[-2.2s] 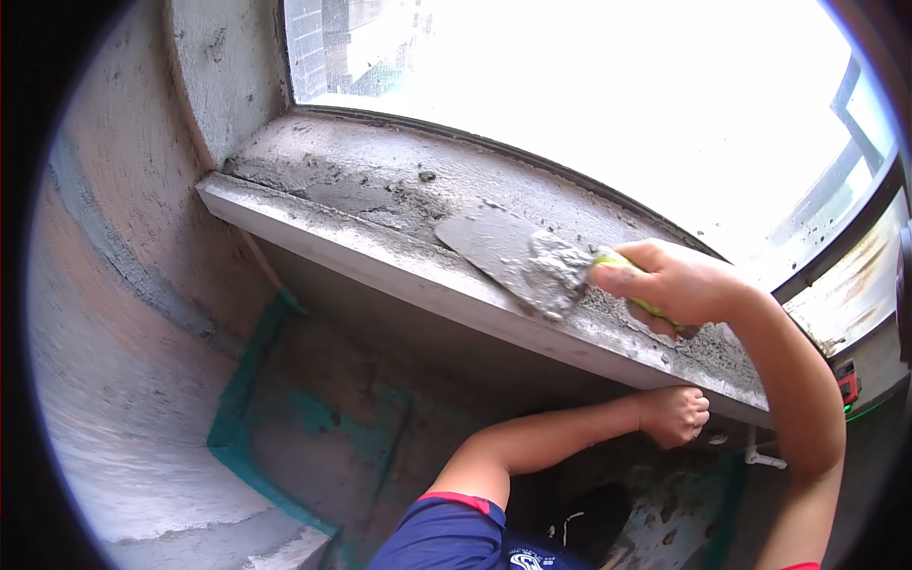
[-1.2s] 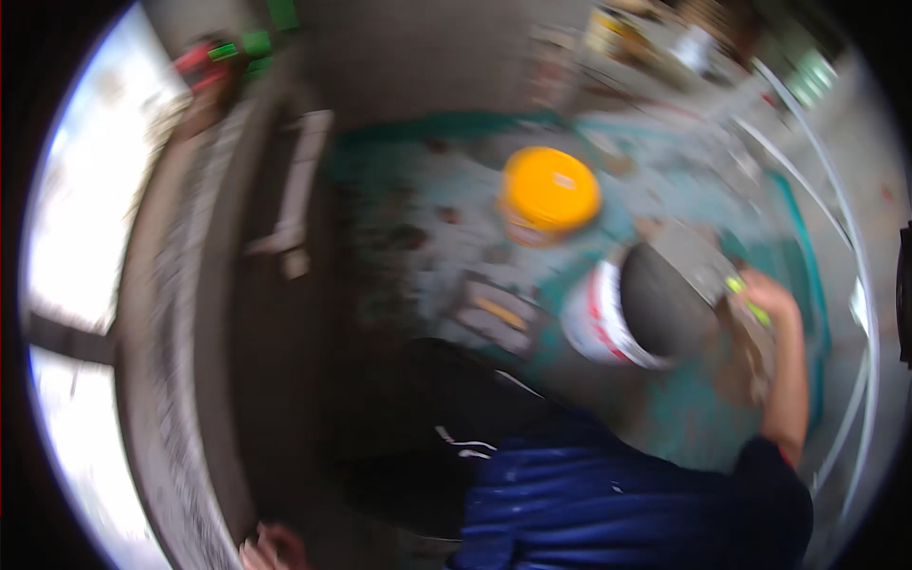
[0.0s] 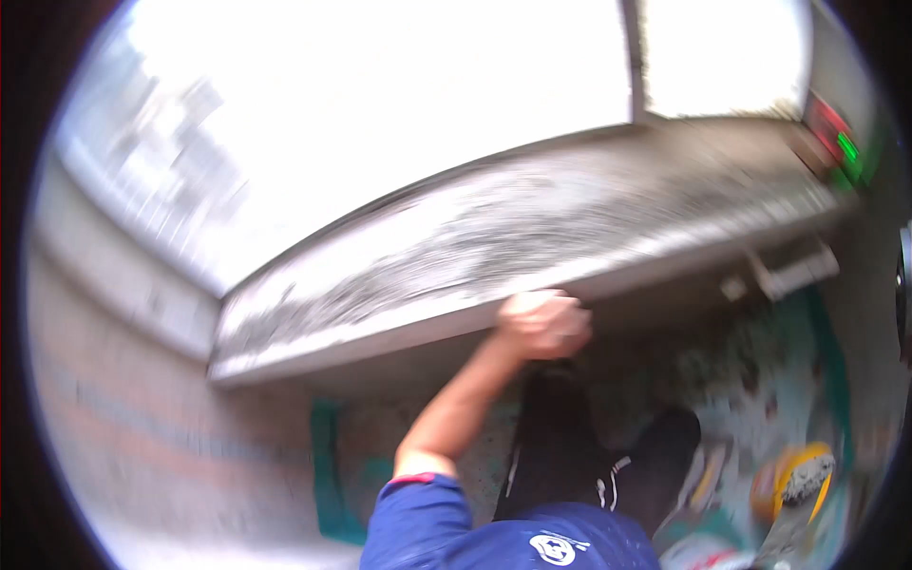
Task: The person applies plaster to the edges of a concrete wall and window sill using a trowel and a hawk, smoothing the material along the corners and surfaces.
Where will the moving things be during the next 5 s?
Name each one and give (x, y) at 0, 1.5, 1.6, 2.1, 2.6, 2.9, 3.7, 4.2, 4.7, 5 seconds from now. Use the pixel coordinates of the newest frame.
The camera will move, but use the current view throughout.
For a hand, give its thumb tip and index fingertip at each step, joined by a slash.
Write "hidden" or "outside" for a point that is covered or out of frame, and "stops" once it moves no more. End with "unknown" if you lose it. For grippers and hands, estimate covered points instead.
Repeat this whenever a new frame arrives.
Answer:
steel trowel with lime-green handle: (789, 524) (283, 390) (268, 388) (329, 359) (250, 361) (248, 337) (339, 325) (273, 343) (211, 365) (203, 347)
long aluminium straightedge: (534, 304) (420, 337) (420, 347) (434, 329) (420, 320) (416, 318) (439, 322) (435, 324) (430, 322) (432, 303)
left hand: (581, 318)/(576, 318) (623, 335)/(613, 326) (619, 337)/(610, 327) (625, 336)/(621, 323) (639, 326)/(633, 318) (642, 323)/(633, 314) (631, 341)/(622, 327) (634, 336)/(625, 323) (665, 299)/(653, 295) (667, 297)/(655, 294)
right hand: outside/(773, 560) (287, 367)/(300, 397) (265, 353)/(283, 381) (321, 354)/(352, 357) (251, 360)/(275, 356) (265, 355)/(275, 335) (327, 299)/(363, 312) (260, 325)/(286, 324) (221, 355)/(234, 341) (221, 359)/(229, 340)

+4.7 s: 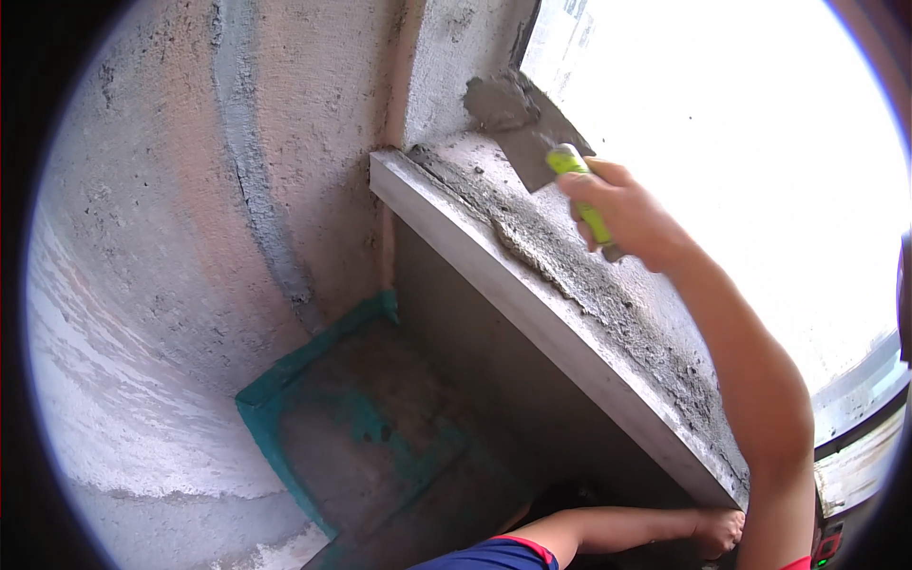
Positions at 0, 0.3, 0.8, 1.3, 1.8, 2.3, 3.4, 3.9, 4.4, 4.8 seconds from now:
steel trowel with lime-green handle: (544, 157) (563, 136) (532, 177) (593, 229) (531, 190) (596, 207) (530, 192) (690, 250) hidden hidden
long aluminium straightedge: (598, 378) (619, 372) (631, 381) (628, 386) (631, 379) (628, 383) (618, 369) (623, 385) (684, 459) (754, 526)
left hand: (722, 556)/(722, 549) (724, 557)/(725, 550) (725, 553)/(725, 546) (720, 551)/(721, 544) (720, 554)/(721, 547) (717, 556)/(718, 549) (725, 557)/(723, 551) (711, 557)/(715, 549) (711, 547)/(711, 541) (719, 527)/(720, 526)
right hand: (601, 192)/(604, 200) (575, 184)/(587, 182) (567, 166)/(566, 178) (642, 208)/(635, 223) (573, 170)/(568, 188) (659, 202)/(644, 218) (558, 169)/(552, 181) (757, 264)/(733, 279) unknown

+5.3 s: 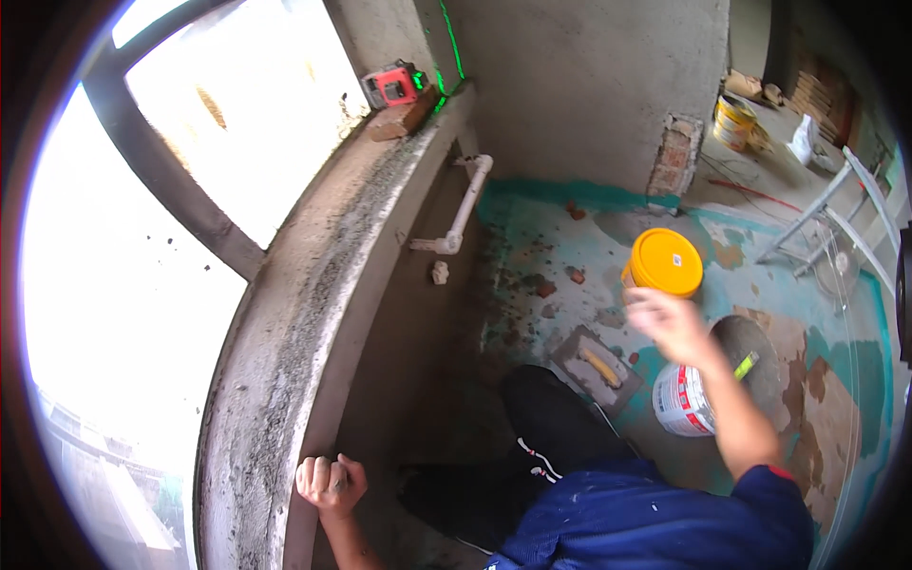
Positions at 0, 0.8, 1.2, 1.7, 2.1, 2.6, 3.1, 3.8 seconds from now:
long aluminium straightedge: (335, 349) (330, 371) (324, 377) (324, 387) (319, 441) (317, 480) (299, 471) (494, 400)
left hand: (336, 455)/(339, 477) outside outside outside outside outside outside outside
right hand: (642, 327)/(633, 302) (333, 296)/(383, 297) (329, 296)/(380, 293) (324, 300)/(371, 298) (336, 290)/(355, 299) (337, 285)/(352, 288) (330, 285)/(338, 286) (499, 317)/(471, 308)

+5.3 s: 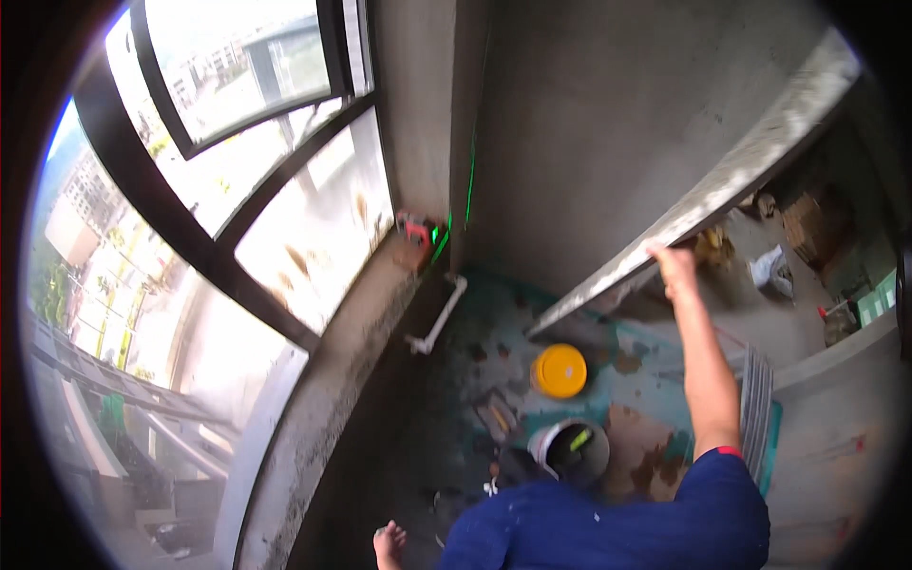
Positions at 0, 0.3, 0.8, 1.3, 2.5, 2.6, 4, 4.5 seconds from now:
long aluminium straightedge: (681, 225) (581, 124) (546, 148) (529, 299) (529, 299) (529, 299) hidden hidden
rectangular plastering float with wooden handle: (497, 416) (497, 416) (497, 416) (497, 416) (497, 416) (497, 416) (364, 432) (318, 495)
left hand: (392, 521)/(392, 531) (402, 511)/(402, 516) outside (413, 441)/(401, 425) (404, 461)/(398, 451) (409, 465)/(403, 456) outside outside
right hand: (645, 248)/(655, 235) (566, 172)/(577, 170) (528, 160)/(543, 152) (609, 476)/(612, 481) (532, 458)/(533, 452) (530, 456)/(530, 451) (386, 455)/(374, 446) (337, 514)/(327, 506)

